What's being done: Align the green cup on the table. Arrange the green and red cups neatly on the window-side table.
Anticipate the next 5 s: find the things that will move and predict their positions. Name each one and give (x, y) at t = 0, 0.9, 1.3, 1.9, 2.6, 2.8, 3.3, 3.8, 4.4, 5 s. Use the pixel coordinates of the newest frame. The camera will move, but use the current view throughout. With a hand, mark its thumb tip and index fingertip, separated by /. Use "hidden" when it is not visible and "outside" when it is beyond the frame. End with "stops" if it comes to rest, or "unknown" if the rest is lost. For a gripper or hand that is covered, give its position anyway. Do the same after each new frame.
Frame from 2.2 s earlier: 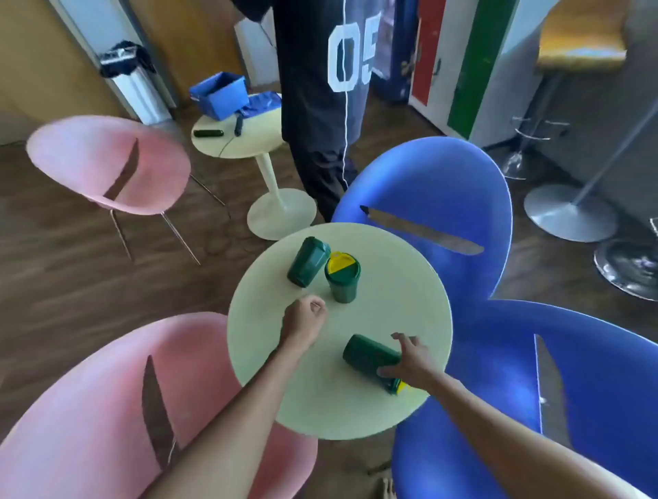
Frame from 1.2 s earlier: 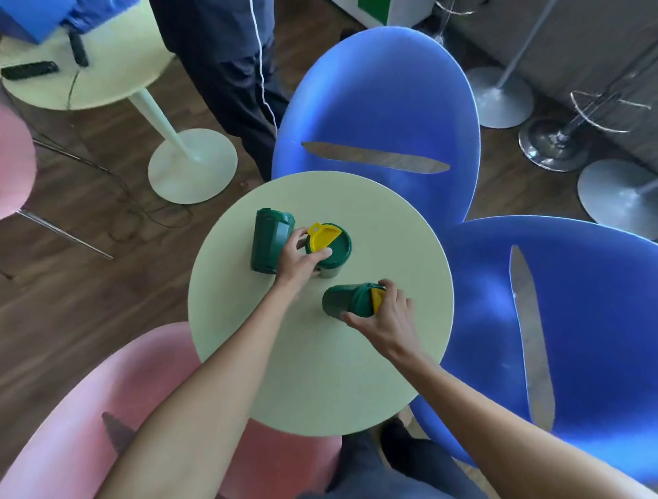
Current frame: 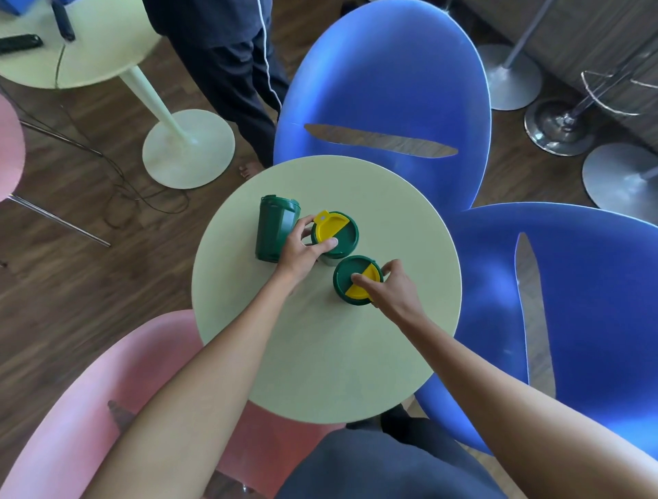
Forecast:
green cup with yellow lid flap: (357, 280) (356, 280) (356, 279) (355, 282) (356, 282) (358, 280) (354, 283) (343, 287) (416, 324) (525, 378)
green cup with yellow lid flap: (276, 227) (283, 229) (280, 233) (277, 267) (295, 272) (302, 272) (297, 264) stops
left hand: (339, 239)/(320, 219) (293, 219)/(269, 190) (290, 239)/(273, 209) (300, 275)/(260, 248) (301, 269)/(278, 258) (303, 268)/(282, 255) (298, 264)/(283, 245) (296, 264)/(281, 243) (390, 249)/(392, 248) outside
right hand: (351, 274)/(379, 274) (350, 274)/(375, 276) (351, 274)/(376, 275) (351, 274)/(375, 276) (354, 274)/(375, 268) (356, 271)/(377, 266) (348, 275)/(372, 269) (341, 277)/(364, 277) (435, 270)/(432, 265) outside

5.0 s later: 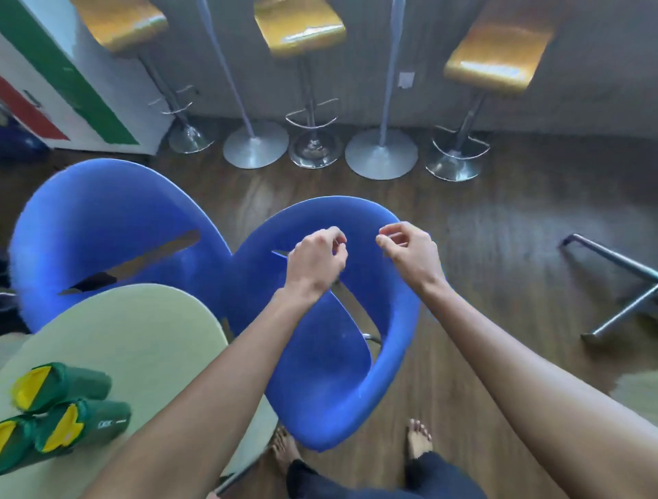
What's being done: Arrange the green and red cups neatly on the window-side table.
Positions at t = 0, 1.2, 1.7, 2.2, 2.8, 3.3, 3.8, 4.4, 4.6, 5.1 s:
left hand: (339, 244)/(343, 242) outside outside outside outside outside outside outside outside outside
right hand: (380, 239)/(378, 238) outside outside outside outside outside outside outside outside outside

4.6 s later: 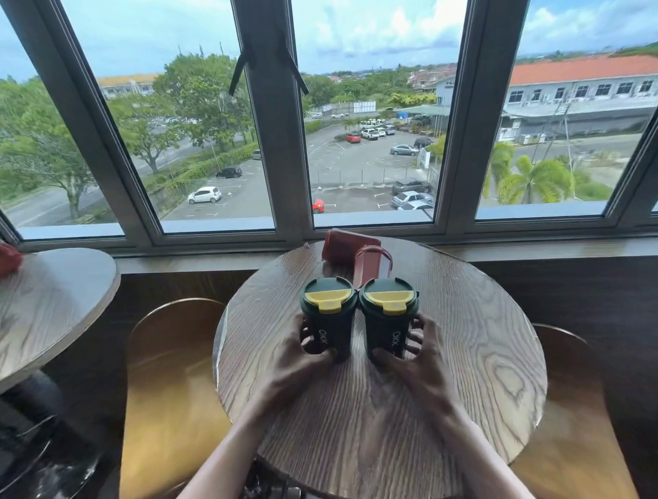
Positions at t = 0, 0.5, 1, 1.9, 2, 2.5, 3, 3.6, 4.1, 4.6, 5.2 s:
red cup with white lid flap: (347, 247) (347, 247) (347, 247) (347, 247) (347, 247) (347, 247) (347, 247) (351, 245) (349, 245) (330, 262) (328, 260)
left hand: (340, 357)/(327, 317) (317, 279)/(315, 279) (323, 290)/(319, 282) (322, 291)/(322, 283) (322, 291)/(321, 282) (322, 291)/(322, 283) (307, 260)/(310, 266) (342, 251)/(333, 222) (344, 252)/(339, 231) (358, 263)/(332, 239) (321, 269)/(350, 242)
right hand: (371, 354)/(405, 311) (393, 255)/(399, 255) (375, 263)/(386, 261) (377, 261)/(383, 236) (377, 259)/(378, 243) (379, 263)/(388, 250) (376, 252)/(381, 244) (378, 260)/(368, 250) (379, 258)/(371, 253) (378, 258)/(378, 257) (379, 257)/(376, 255)

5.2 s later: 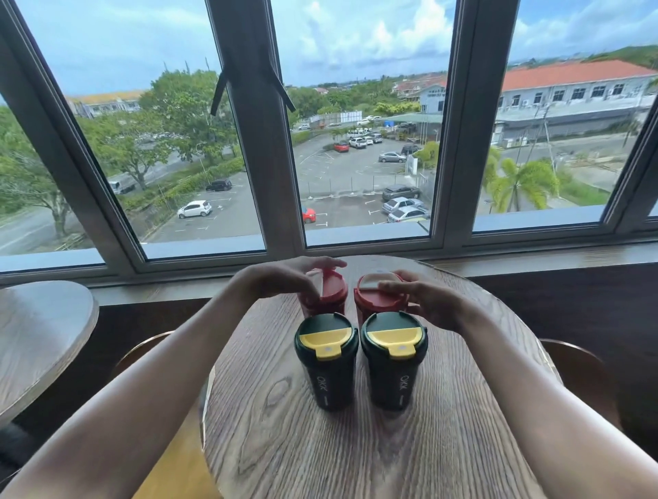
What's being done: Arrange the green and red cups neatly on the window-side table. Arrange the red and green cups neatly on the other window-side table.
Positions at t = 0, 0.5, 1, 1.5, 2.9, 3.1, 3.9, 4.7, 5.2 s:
left hand: (317, 304)/(346, 271) (326, 288)/(320, 284) (325, 297)/(335, 282) (327, 272)/(328, 263) outside outside outside outside outside
right hand: (379, 287)/(376, 283) (382, 292)/(380, 283) (380, 293)/(378, 285) (373, 263)/(378, 260) outside outside outside outside outside

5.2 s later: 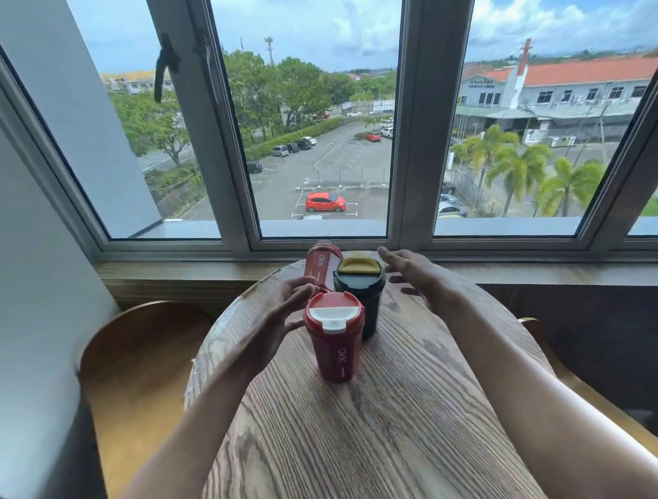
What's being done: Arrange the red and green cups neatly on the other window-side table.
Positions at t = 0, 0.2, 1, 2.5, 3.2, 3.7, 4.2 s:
red cup with white lid flap: (321, 265) (321, 265) (320, 263) (397, 336) (392, 333) stops
left hand: (321, 294)/(322, 284) (332, 307)/(336, 282) (331, 309)/(333, 283) (350, 381)/(320, 333) (341, 377)/(325, 341) (340, 376)/(322, 341) (345, 374)/(320, 336)
right hand: (378, 249)/(378, 261) (358, 239)/(360, 242) (321, 249)/(329, 248) (396, 346)/(405, 311) (386, 372)/(403, 330) (385, 373)/(403, 329) (381, 376)/(403, 328)

